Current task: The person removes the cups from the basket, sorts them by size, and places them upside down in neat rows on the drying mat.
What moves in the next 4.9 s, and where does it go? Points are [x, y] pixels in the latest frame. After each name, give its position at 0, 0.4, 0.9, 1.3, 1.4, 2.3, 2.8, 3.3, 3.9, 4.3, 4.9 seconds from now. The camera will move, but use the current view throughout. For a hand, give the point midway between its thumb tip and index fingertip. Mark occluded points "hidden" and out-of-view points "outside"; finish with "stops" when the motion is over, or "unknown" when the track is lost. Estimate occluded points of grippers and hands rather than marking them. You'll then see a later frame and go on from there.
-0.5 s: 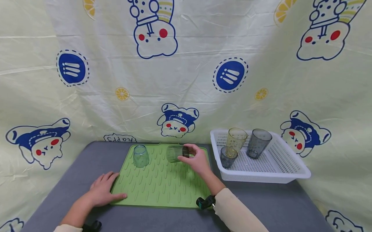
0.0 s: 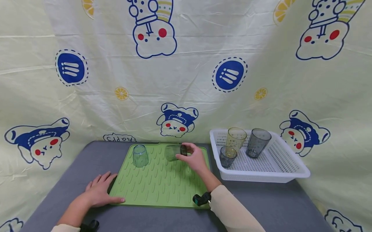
small dark green glass: [176, 153] [174, 153] [172, 153] [171, 153] [171, 153] [169, 154] [168, 155] stops

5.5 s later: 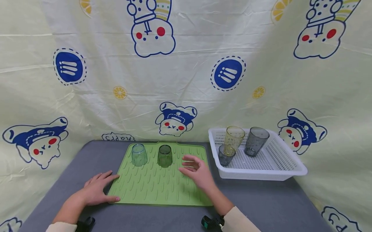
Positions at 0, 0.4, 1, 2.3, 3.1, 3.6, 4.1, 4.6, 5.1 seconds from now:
left hand: [127, 185] [128, 185] [128, 184] [128, 185] [132, 182] [145, 177] [163, 178] [176, 179] [182, 176]
right hand: [188, 161] [202, 165] [228, 156] [240, 147] [237, 150] [236, 152] [235, 153] stops

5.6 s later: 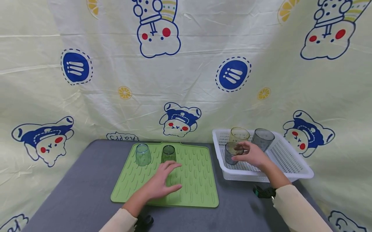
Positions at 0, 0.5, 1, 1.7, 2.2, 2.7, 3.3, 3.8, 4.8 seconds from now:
small smoky gray glass: [233, 153] [233, 152] [227, 153] [215, 162] [207, 169] [203, 171] [200, 171] [196, 174] [192, 170]
left hand: [189, 174] [193, 172] [197, 169] [200, 167] [202, 166] [204, 168] [200, 168] [194, 172] [179, 170]
right hand: [239, 150] [239, 147] [233, 150] [221, 160] [211, 167] [207, 171] [209, 167] [207, 171] [203, 167]

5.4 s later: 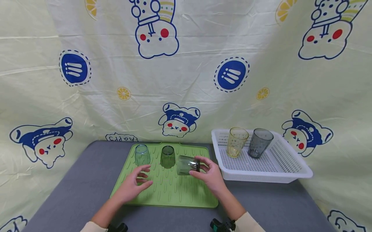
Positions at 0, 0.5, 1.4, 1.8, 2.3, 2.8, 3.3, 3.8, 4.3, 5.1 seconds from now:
small smoky gray glass: [188, 166] [188, 161] [189, 158] [190, 156] [191, 155] [191, 155] [192, 155] stops
left hand: [160, 172] [146, 176] [134, 186] stops
right hand: [199, 163] [198, 159] [197, 155] [199, 152] [198, 150] [198, 150] [199, 149] [199, 151] stops

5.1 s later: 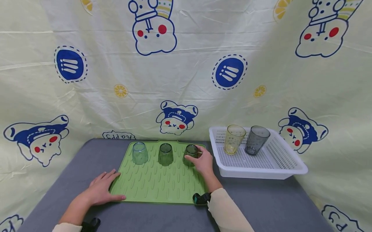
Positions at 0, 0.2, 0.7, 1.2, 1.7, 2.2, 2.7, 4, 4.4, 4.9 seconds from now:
right hand: [196, 150] [196, 150] [196, 150] [198, 149] [202, 154] [206, 163] [214, 170] [259, 136] [266, 130] [271, 126]

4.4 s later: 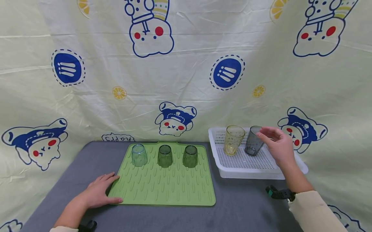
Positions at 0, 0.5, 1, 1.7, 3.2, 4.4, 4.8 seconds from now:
left hand: [129, 186] [129, 186] [129, 186] [139, 179] [153, 172] [166, 170] [171, 168]
right hand: [265, 130] [270, 126] [271, 128] [269, 133] [266, 137] [262, 132] [256, 133]

